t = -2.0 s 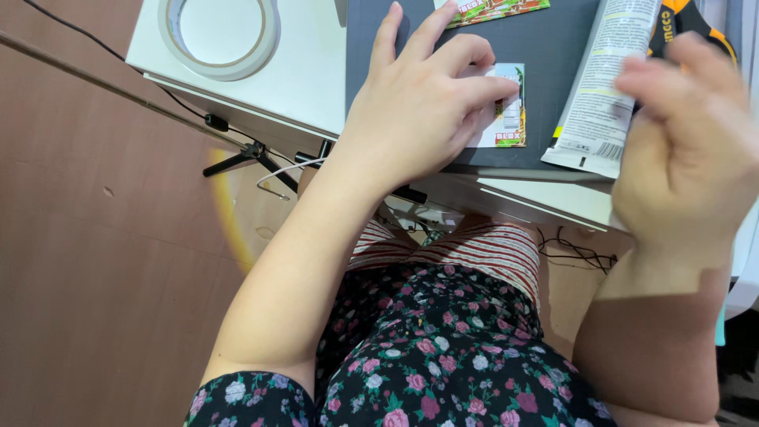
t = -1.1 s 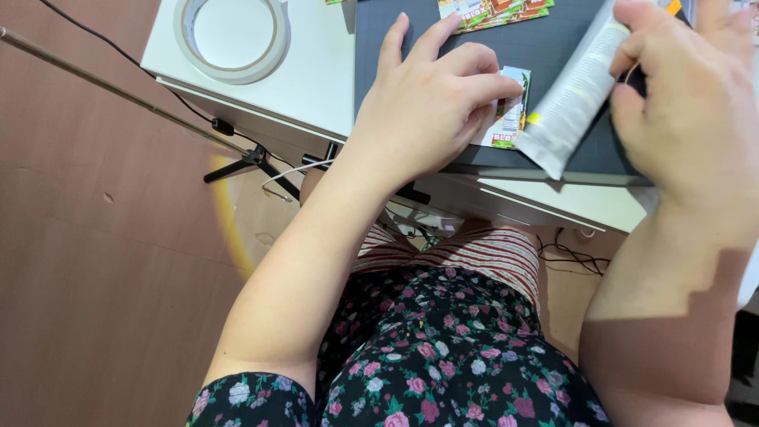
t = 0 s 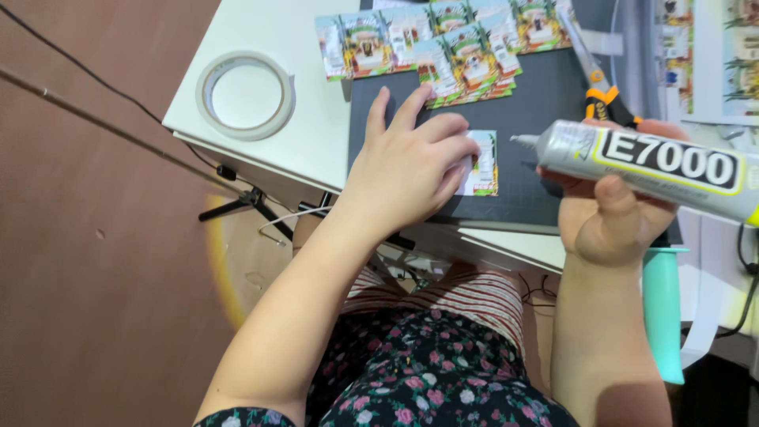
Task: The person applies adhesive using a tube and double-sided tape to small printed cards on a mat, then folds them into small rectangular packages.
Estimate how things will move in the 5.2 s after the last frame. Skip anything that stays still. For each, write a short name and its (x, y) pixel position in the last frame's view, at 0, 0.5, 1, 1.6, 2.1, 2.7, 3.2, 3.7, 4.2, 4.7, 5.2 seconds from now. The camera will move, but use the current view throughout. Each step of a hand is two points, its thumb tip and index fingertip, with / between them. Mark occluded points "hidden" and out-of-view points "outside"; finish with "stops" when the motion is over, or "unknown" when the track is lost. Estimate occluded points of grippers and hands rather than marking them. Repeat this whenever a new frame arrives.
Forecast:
silver E7000 glue tube: (658, 166) (646, 167) (654, 163) (637, 161) (603, 176) (594, 178) stops
small printed folded card: (477, 164) (475, 167) (476, 169) (477, 179) stops
right hand: (610, 178)/(650, 130) (629, 181)/(645, 134) (624, 177)/(639, 133) (616, 182)/(630, 139) (569, 204)/(588, 154) (555, 205)/(577, 157) (554, 199)/(579, 158) (551, 192)/(582, 159) (555, 191)/(586, 159) stops

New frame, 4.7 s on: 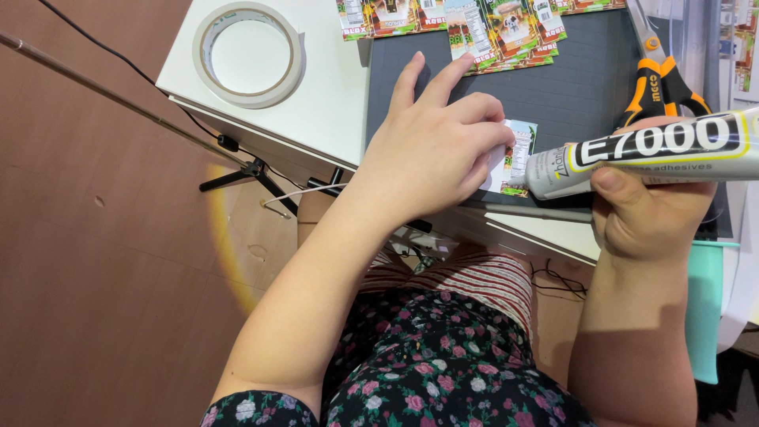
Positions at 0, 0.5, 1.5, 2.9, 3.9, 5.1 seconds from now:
silver E7000 glue tube: (648, 154) (648, 155) (654, 141) (658, 124) (659, 114) (692, 105)
left hand: (495, 148)/(504, 142) (493, 148)/(503, 140) (492, 147)/(503, 139) (487, 151)/(514, 97) (499, 143)/(508, 119) (496, 137)/(504, 89)
right hand: (598, 167)/(646, 132) (600, 169)/(641, 136) (606, 146)/(677, 111) (607, 127)/(669, 100) (601, 112)/(653, 87) (675, 110)/(688, 78)

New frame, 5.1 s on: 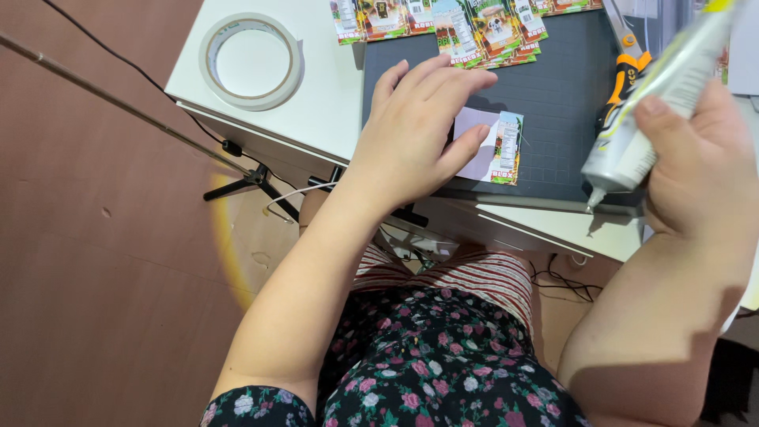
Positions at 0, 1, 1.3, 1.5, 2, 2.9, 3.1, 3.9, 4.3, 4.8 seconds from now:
silver E7000 glue tube: (662, 95) (592, 105) stops
left hand: (481, 131)/(488, 85) (454, 116)/(471, 83) (444, 98)/(445, 76) (445, 99)/(445, 74) (442, 109)/(457, 77) (493, 145)/(493, 113) (496, 151)/(496, 116) (489, 161)/(491, 123) stops

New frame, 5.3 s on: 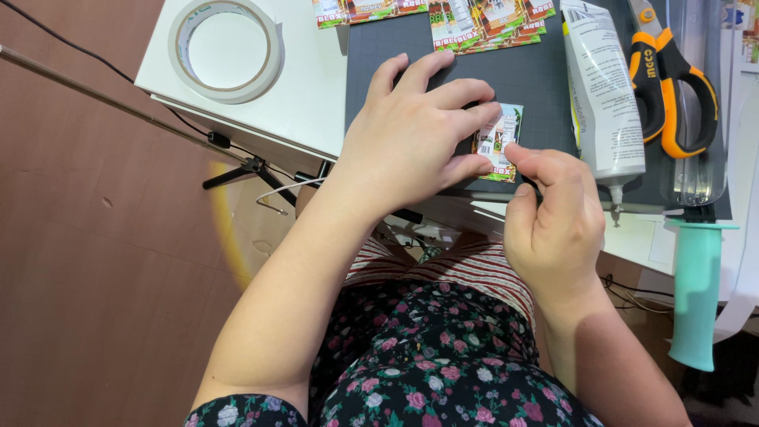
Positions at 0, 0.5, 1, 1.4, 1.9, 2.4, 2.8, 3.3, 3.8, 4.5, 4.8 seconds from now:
left hand: (486, 168)/(488, 120) (491, 170)/(488, 118) (488, 173)/(490, 119) (490, 173)/(490, 121) (483, 151)/(490, 123) (479, 171)/(490, 122) (486, 155)/(477, 157) (486, 163)/(484, 155) (491, 162)/(486, 144) (490, 144)/(483, 120) (483, 157)/(491, 124)
right hand: (537, 183)/(523, 164) (534, 184)/(521, 166) (535, 185)/(522, 168) (529, 186)/(507, 168) (526, 186)/(495, 174) (524, 185)/(494, 174) (525, 188)/(495, 174) (525, 188)/(496, 173) (522, 191)/(495, 175) (522, 192)/(497, 174) (525, 193)/(503, 167)

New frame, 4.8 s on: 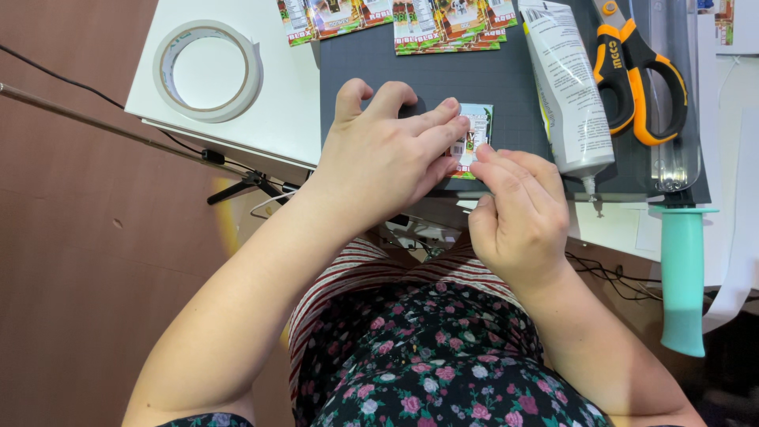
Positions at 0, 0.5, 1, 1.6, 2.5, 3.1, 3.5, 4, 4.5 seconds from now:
small printed folded card: (470, 140) (468, 140) (477, 137) (488, 135) (469, 141) (467, 150) (465, 143) stops
left hand: (455, 157)/(460, 124) (456, 156)/(458, 124) (461, 124)/(454, 130) (454, 119)/(454, 134) (439, 121)/(473, 52) (453, 131)/(461, 110) (456, 132)/(461, 112) (460, 160)/(468, 108) (452, 166)/(468, 110)
right hand: (497, 190)/(474, 166) (496, 185)/(464, 163) (497, 186)/(465, 163) (495, 186)/(466, 166) (494, 202)/(494, 160) (488, 179)/(484, 141) (499, 216)/(495, 184) (510, 235)/(509, 221) (492, 223)/(492, 182)

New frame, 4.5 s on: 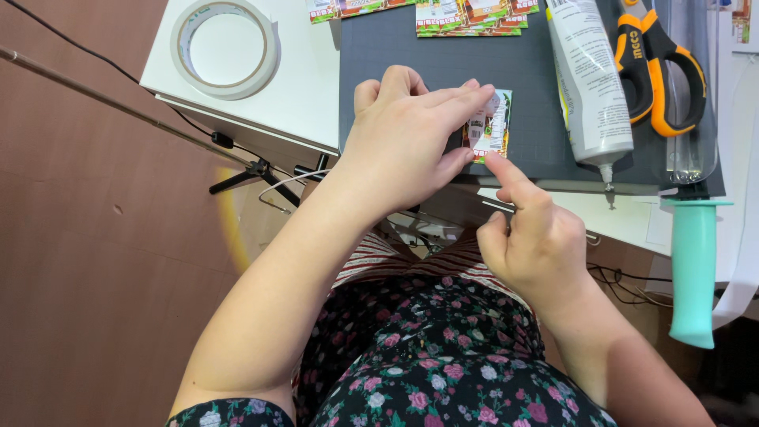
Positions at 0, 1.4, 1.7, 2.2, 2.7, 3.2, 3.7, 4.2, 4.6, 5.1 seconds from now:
left hand: (469, 153)/(488, 96) (469, 132)/(485, 59) (474, 96)/(475, 19) (460, 96)/(485, 51) (476, 138)/(490, 75) (473, 171)/(499, 123) (461, 153)/(484, 141) (503, 204)/(523, 157) (481, 285)/(517, 261) (475, 135)/(491, 73)
right hand: (506, 212)/(510, 169) (491, 209)/(494, 170) (493, 210)/(495, 174) (494, 214)/(494, 171) (493, 214)/(496, 178) (497, 220)/(494, 172) (517, 192)/(541, 138) (508, 235)/(520, 219) (513, 289)/(509, 273) (525, 179)/(518, 138)

